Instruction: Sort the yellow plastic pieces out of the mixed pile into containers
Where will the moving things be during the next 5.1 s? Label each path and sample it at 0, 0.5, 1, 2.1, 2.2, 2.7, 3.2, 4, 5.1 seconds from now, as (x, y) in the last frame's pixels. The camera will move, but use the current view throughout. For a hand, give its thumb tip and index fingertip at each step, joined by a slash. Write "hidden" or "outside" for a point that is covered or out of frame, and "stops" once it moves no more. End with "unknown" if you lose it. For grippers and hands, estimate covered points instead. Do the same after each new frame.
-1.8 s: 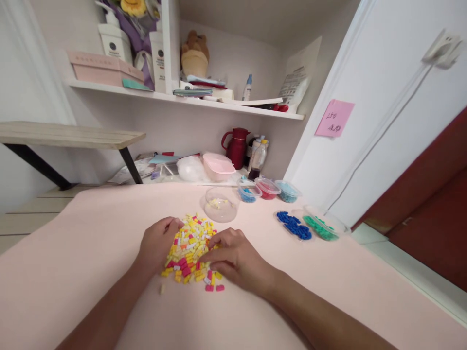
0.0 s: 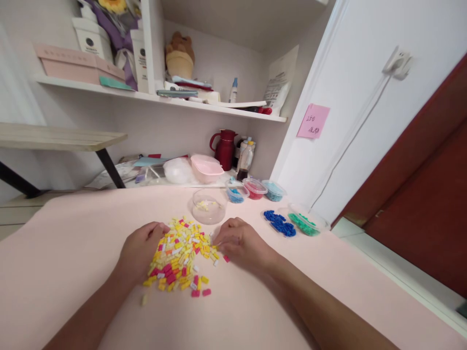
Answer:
pale yellow plastic piece: hidden hidden hidden (223, 228) (223, 219) (224, 197) hidden hidden hidden
right hand: (223, 246)/(214, 246) (225, 241)/(219, 242) (226, 198)/(217, 191) (228, 230)/(225, 230) (226, 218)/(224, 219) (226, 199)/(224, 198) (227, 203)/(219, 198) (214, 264)/(204, 257) (223, 235)/(221, 235)

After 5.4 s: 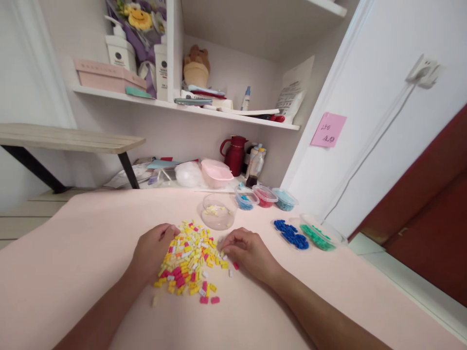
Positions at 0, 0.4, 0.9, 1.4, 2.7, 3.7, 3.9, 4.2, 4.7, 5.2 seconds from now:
pale yellow plastic piece: (222, 252) (220, 246) (219, 248) (219, 241) hidden hidden hidden hidden hidden hidden
right hand: (227, 247)/(224, 250) (226, 244)/(224, 247) (224, 247)/(222, 250) (227, 245)/(222, 246) (183, 280)/(169, 284) (231, 246)/(223, 246) (226, 254)/(219, 252) (218, 264)/(205, 266) (230, 243)/(218, 241) (224, 256)/(216, 248)

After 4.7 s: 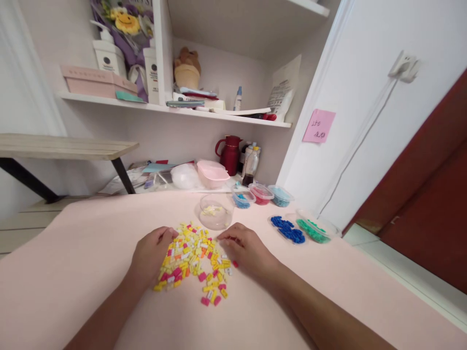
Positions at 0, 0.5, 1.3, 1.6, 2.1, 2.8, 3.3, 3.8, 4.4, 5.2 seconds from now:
pale yellow plastic piece: hidden hidden (220, 237) (230, 217) hidden hidden hidden hidden hidden hidden
pale yellow plastic piece: hidden hidden hidden hidden hidden hidden hidden (218, 248) (218, 236) (223, 218)
right hand: (229, 243)/(217, 242) (223, 256)/(215, 249) (224, 239)/(225, 240) (233, 217)/(232, 218) (239, 210)/(234, 206) (222, 249)/(212, 244) (222, 250)/(211, 238) (224, 252)/(218, 249) (225, 238)/(218, 237) (228, 223)/(222, 222)

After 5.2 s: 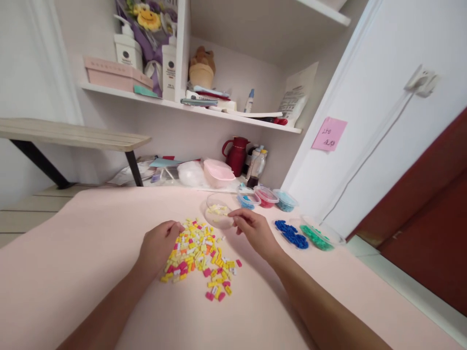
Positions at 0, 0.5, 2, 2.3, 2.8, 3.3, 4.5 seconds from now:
right hand: (236, 222)/(229, 220) (226, 241)/(218, 236) (233, 235)/(225, 237) (231, 253)/(222, 247) (234, 258)/(221, 255) (236, 256)/(219, 255) (231, 291)/(225, 279)

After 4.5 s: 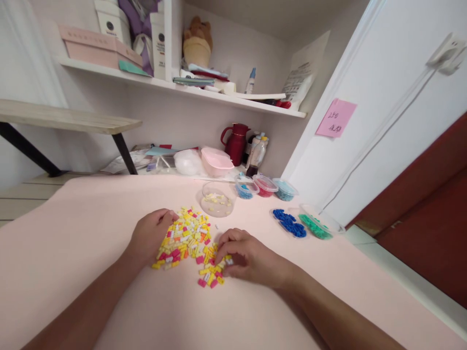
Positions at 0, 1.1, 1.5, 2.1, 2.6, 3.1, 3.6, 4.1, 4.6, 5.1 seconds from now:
pale yellow plastic piece: hidden hidden hidden hidden hidden (228, 266) (231, 244) (238, 187) hidden hidden
right hand: (222, 278)/(216, 267) (232, 233)/(229, 242) (233, 230)/(229, 239) (234, 251)/(229, 255) (239, 264)/(232, 260) (231, 278)/(224, 267) (232, 247)/(230, 244) (240, 187)/(238, 188) (235, 211)/(226, 212) (243, 257)/(240, 253)

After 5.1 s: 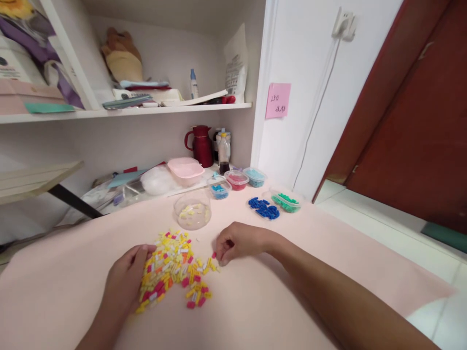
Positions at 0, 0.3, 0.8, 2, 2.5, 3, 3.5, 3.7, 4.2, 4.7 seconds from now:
pale yellow plastic piece: hidden (217, 268) (213, 257) (203, 199) hidden hidden hidden hidden hidden hidden
pale yellow plastic piece: hidden hidden hidden hidden hidden hidden hidden (191, 246) (200, 208) hidden
right hand: (223, 267)/(221, 264) (222, 280)/(217, 270) (218, 260)/(212, 261) (206, 201)/(203, 200) (202, 261)/(197, 258) (203, 265)/(192, 262) (193, 264)/(190, 261) (192, 248)/(191, 244) (203, 206)/(201, 204) (188, 253)/(187, 254)

